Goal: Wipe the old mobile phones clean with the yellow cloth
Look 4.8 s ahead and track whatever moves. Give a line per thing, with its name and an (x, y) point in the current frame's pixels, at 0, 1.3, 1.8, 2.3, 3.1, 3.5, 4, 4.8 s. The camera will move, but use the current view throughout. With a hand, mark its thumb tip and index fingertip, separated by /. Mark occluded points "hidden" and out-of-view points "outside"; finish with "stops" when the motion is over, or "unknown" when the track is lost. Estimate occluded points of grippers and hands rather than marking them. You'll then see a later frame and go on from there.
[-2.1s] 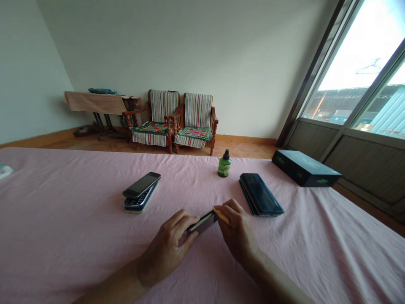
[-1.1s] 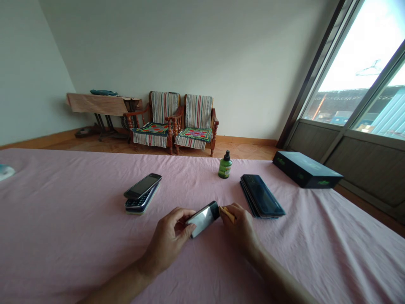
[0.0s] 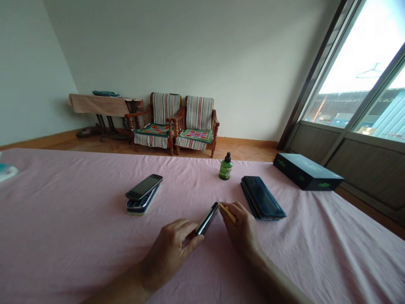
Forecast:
silver and black keypad phone: (206, 222) (209, 225) (211, 223) (208, 225) (199, 221) (200, 219) (203, 224) (206, 233)
folded yellow cloth: (228, 213) (217, 228) (208, 242) (228, 219) (217, 239) (206, 237) (224, 232) (209, 225)
left hand: (201, 236)/(204, 235) (201, 240)/(205, 241) (202, 242)/(202, 247) (200, 238)/(206, 236) (199, 229)/(203, 219) (200, 229)/(203, 223) (201, 239)/(206, 236) (206, 255)/(208, 258)
right hand: (223, 208)/(218, 209) (218, 227)/(208, 227) (211, 241)/(200, 243) (224, 216)/(218, 215) (219, 236)/(208, 227) (211, 236)/(199, 232) (221, 230)/(212, 228) (214, 222)/(205, 226)

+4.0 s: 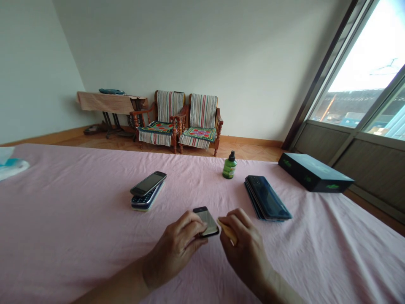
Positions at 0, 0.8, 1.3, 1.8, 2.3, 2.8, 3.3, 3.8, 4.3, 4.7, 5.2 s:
silver and black keypad phone: (206, 222) (209, 231) stops
folded yellow cloth: (228, 231) (212, 224) (211, 228) (213, 220) (211, 218) (212, 219) (215, 219) (215, 217) stops
left hand: (204, 237)/(209, 234) (209, 253)/(211, 256) (211, 255)/(214, 256) (210, 255)/(213, 258) (211, 252)/(214, 256) stops
right hand: (224, 229)/(215, 227) (217, 220)/(207, 225) (212, 224)/(207, 234) (215, 221)/(205, 224) (216, 219)/(204, 220) stops

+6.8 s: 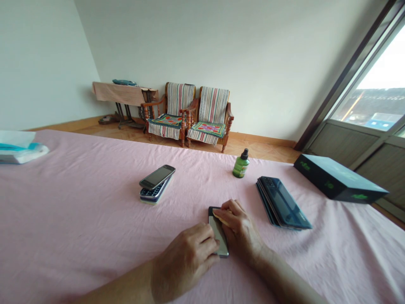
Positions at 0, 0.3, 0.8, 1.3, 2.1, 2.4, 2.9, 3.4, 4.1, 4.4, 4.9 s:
folded yellow cloth: (220, 217) (219, 216) (219, 217) (219, 218) (220, 221) (218, 216) (219, 219) (220, 221) (219, 216) (221, 222) (219, 227)
left hand: (220, 257)/(222, 258) (218, 257)/(223, 258) (220, 254)/(222, 258) (218, 256)/(221, 259) (220, 254)/(222, 260) (219, 256)/(222, 258) (220, 255)/(222, 260) (219, 255)/(223, 260) (216, 256)/(223, 256) (215, 255)/(223, 258) (211, 254)/(225, 255)
right hand: (224, 218)/(213, 218) (222, 216)/(211, 214) (222, 216)/(210, 217) (223, 218)/(211, 217) (224, 220)/(212, 221) (223, 217)/(211, 216) (224, 219)/(211, 218) (223, 221)/(212, 218) (222, 216)/(210, 213) (224, 221)/(213, 221) (225, 227)/(213, 225)

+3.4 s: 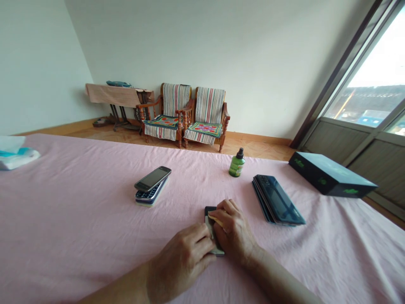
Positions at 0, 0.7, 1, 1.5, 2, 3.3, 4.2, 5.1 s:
silver and black keypad phone: (214, 231) (214, 231) (214, 230) (214, 230) (211, 230) (212, 232) (212, 233) (205, 222)
folded yellow cloth: (216, 220) (215, 215) (217, 221) (215, 226) (214, 232) (212, 230) (232, 246) (232, 242)
left hand: (215, 255)/(219, 259) (213, 256)/(219, 255) (212, 255)/(219, 257) (208, 254)/(221, 254) (209, 255)/(219, 253) (203, 253)/(212, 253) (197, 257)/(212, 237) (197, 239)/(205, 214)
right hand: (219, 220)/(208, 218) (219, 215)/(207, 213) (220, 221)/(209, 221) (221, 227)/(209, 224) (217, 230)/(209, 239) (214, 227)/(208, 235) (226, 247)/(215, 250) (227, 244)/(213, 241)

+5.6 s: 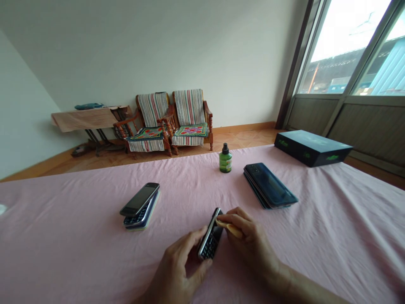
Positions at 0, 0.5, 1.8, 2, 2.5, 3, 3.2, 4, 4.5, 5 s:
silver and black keypad phone: (211, 235) (214, 239) (215, 237) (211, 233) (209, 228) (203, 229) (203, 230) (202, 229) (199, 226) (198, 225)
folded yellow cloth: (230, 227) (221, 241) (234, 221) (234, 220) (213, 245) (207, 245) (212, 244) (208, 243) (211, 236) (198, 243)
left hand: (203, 258)/(210, 231) (206, 260)/(213, 241) (195, 263)/(219, 252) (195, 255)/(212, 241) (197, 248)/(201, 228) (198, 248)/(204, 237) (198, 248)/(202, 234) (199, 247)/(202, 238) (197, 244)/(201, 236) (195, 242)/(202, 236)
right hand: (227, 227)/(216, 221) (223, 240)/(208, 238) (234, 221)/(226, 225) (234, 222)/(222, 219) (217, 257)/(205, 250) (217, 258)/(205, 253) (220, 260)/(207, 250) (222, 262)/(207, 253) (219, 253)/(206, 248) (212, 253)/(199, 245)

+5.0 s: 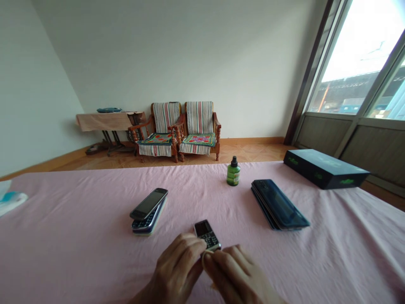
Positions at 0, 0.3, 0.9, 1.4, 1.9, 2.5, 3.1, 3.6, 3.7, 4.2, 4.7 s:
silver and black keypad phone: (206, 236) (201, 228) (204, 220) (203, 220) (205, 218) (207, 224) (211, 245) (211, 243) (211, 243) (212, 244) (240, 219)
folded yellow cloth: (206, 255) (215, 243) (227, 226) (214, 230) (207, 235) (236, 220) (236, 250) (222, 258) (223, 269) (235, 285) (284, 234)
left hand: (202, 253)/(211, 248) (200, 237)/(203, 234) (204, 227)/(204, 223) (204, 227)/(206, 222) (203, 228)/(206, 225) (207, 239)/(212, 236) (215, 279)/(209, 216) (216, 278)/(213, 220) (215, 278)/(213, 220) (214, 276)/(212, 216) (249, 245)/(239, 195)
right hand: (220, 268)/(207, 257) (219, 252)/(213, 251) (229, 225)/(218, 216) (217, 234)/(205, 227) (213, 238)/(204, 235) (234, 218)/(225, 218) (238, 249)/(222, 250) (222, 257)/(215, 270) (223, 259)/(215, 273) (238, 276)/(227, 292) (277, 230)/(266, 222)

